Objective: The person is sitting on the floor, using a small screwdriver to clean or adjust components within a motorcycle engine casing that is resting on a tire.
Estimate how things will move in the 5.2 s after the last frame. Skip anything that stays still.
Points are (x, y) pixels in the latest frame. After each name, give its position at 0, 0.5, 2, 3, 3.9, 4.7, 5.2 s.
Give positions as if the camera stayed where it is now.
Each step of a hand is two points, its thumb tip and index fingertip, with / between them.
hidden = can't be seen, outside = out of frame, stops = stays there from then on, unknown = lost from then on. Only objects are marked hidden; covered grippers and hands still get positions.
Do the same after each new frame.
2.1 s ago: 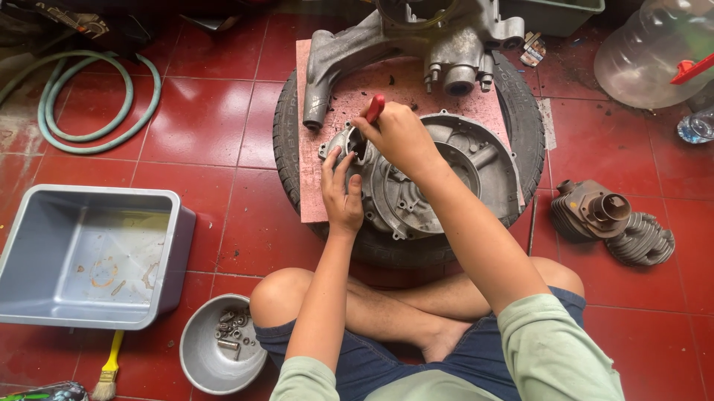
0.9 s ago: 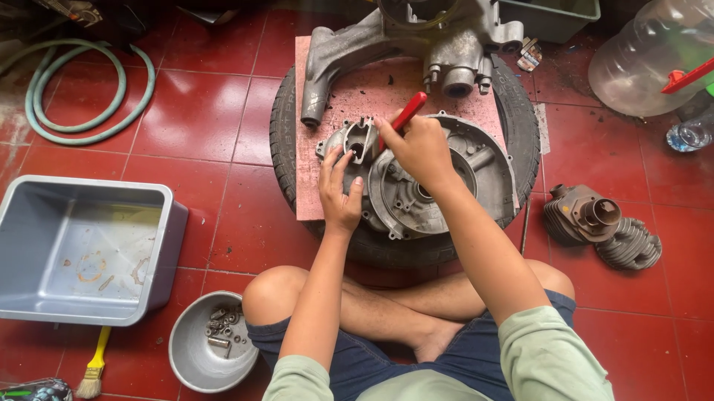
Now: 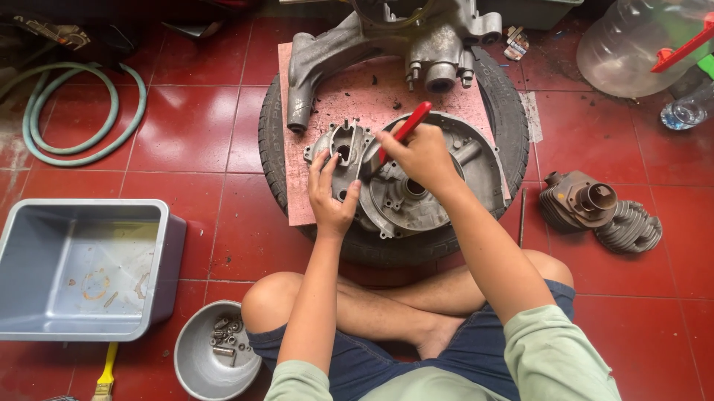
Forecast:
red-handled brush: (399, 134) (382, 165) (362, 157) (398, 126) (390, 124) (395, 154) (394, 133)
left hand: (361, 181)/(340, 155) (360, 186)/(340, 156) (318, 179)/(338, 156) (344, 176)/(335, 156) (346, 149)/(344, 128) (341, 148)/(341, 129) (350, 143)/(346, 136)
right hand: (380, 139)/(388, 146) (365, 177)/(374, 178) (346, 157)/(360, 163) (377, 134)/(382, 133) (372, 127)/(392, 135) (378, 168)/(386, 170) (374, 139)/(380, 138)

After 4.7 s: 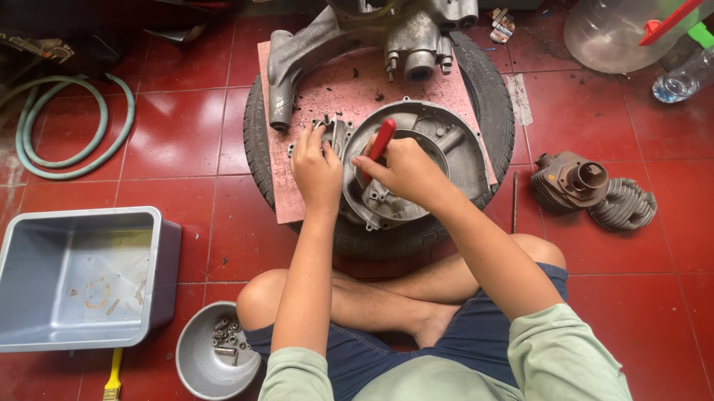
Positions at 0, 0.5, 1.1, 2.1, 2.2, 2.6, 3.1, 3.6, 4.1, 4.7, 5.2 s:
red-handled brush: (376, 149) (375, 128) (464, 111) (483, 180) (484, 185) (486, 175) (474, 187) (481, 173) (481, 177) (442, 162) (444, 155)
left hand: (326, 146)/(324, 128) (334, 141)/(330, 134) (346, 151)/(329, 135) (361, 154)/(335, 136) (360, 153)/(334, 137) (358, 149)/(335, 143) stops
right hand: (360, 165)/(368, 165) (355, 135)/(361, 134) (448, 112)/(457, 113) (464, 191)/(462, 184) (469, 198)/(466, 190) (468, 182)/(471, 176) (459, 194)/(460, 184) (464, 176)/(463, 172) (464, 185)/(468, 184) (425, 163)/(425, 158) (429, 161)/(447, 176)

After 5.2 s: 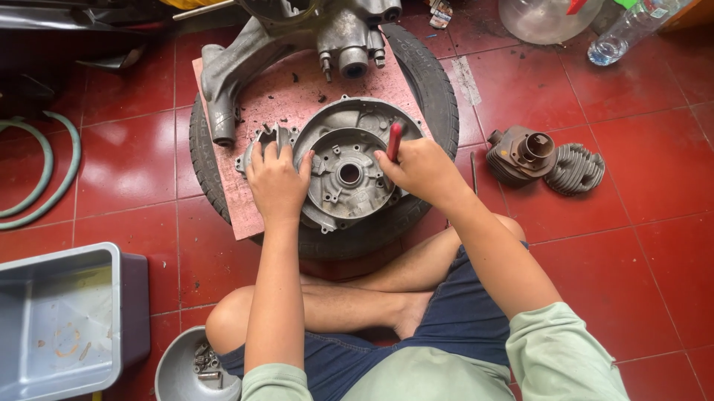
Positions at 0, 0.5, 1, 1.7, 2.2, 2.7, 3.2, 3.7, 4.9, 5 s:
red-handled brush: (393, 147) (399, 148) (388, 149) (370, 138) (335, 147) (343, 135) (337, 168) (339, 156) (374, 141) (367, 141)
left hand: (312, 153)/(289, 152) (312, 153)/(290, 152) (312, 153)/(290, 153) (312, 152)/(292, 152) (299, 153)/(293, 156) stops
right hand: (380, 156)/(400, 167) (384, 145)/(405, 168) (372, 158)/(375, 154) (354, 151)/(358, 147) (322, 157)/(325, 153) (327, 148)/(335, 143) (323, 180)/(333, 178) (321, 159)/(338, 164) (356, 143)/(370, 153) (348, 146)/(361, 150)

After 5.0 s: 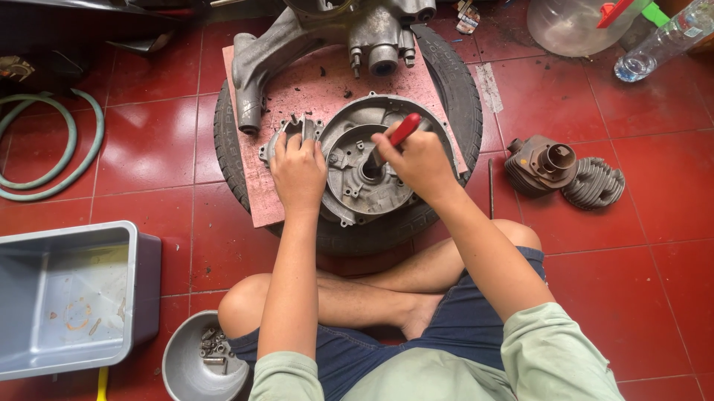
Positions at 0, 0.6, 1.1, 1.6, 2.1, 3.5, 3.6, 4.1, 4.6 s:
red-handled brush: (393, 138) hidden hidden hidden hidden (643, 146) outside outside (675, 138)
left hand: (317, 145)/(313, 148) (321, 149)/(313, 144) (306, 148)/(278, 132) (296, 150)/(290, 135) (291, 152)/(289, 141) (314, 179)/(309, 166) (315, 179)/(305, 166) (503, 159)/(500, 153) (486, 170)/(465, 172)
right hand: (374, 141)/(386, 147) (410, 147)/(426, 156) (418, 154)/(426, 166) (413, 162)/(428, 173) (424, 154)/(431, 167) (426, 183)/(427, 176) (452, 179)/(450, 172) (523, 179)/(544, 146) (487, 194)/(502, 165)

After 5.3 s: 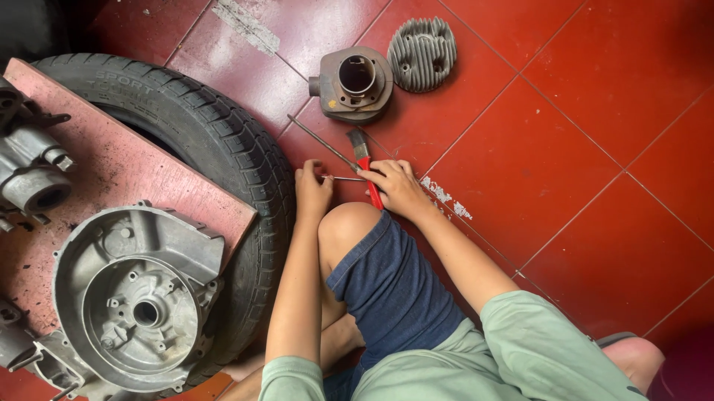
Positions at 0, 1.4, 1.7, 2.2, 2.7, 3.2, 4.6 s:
small red screwdriver: (335, 178) (307, 242) (216, 296) (206, 268) (205, 288) (181, 285) (188, 277)
long thin metal file: (332, 149) (341, 207) (339, 253) stops
left hand: (333, 179)/(321, 164) (323, 253)/(308, 223) (240, 303)/(213, 281) (184, 285)/(184, 255) (198, 308)/(188, 281) (175, 301)/(174, 283) (203, 280)/(185, 272)
right hand: (365, 193)/(362, 173) (356, 185)/(356, 175) (253, 318)/(248, 287) (227, 276)/(224, 273) (210, 299)/(209, 298) (205, 295)/(207, 293) (203, 295)/(204, 278)

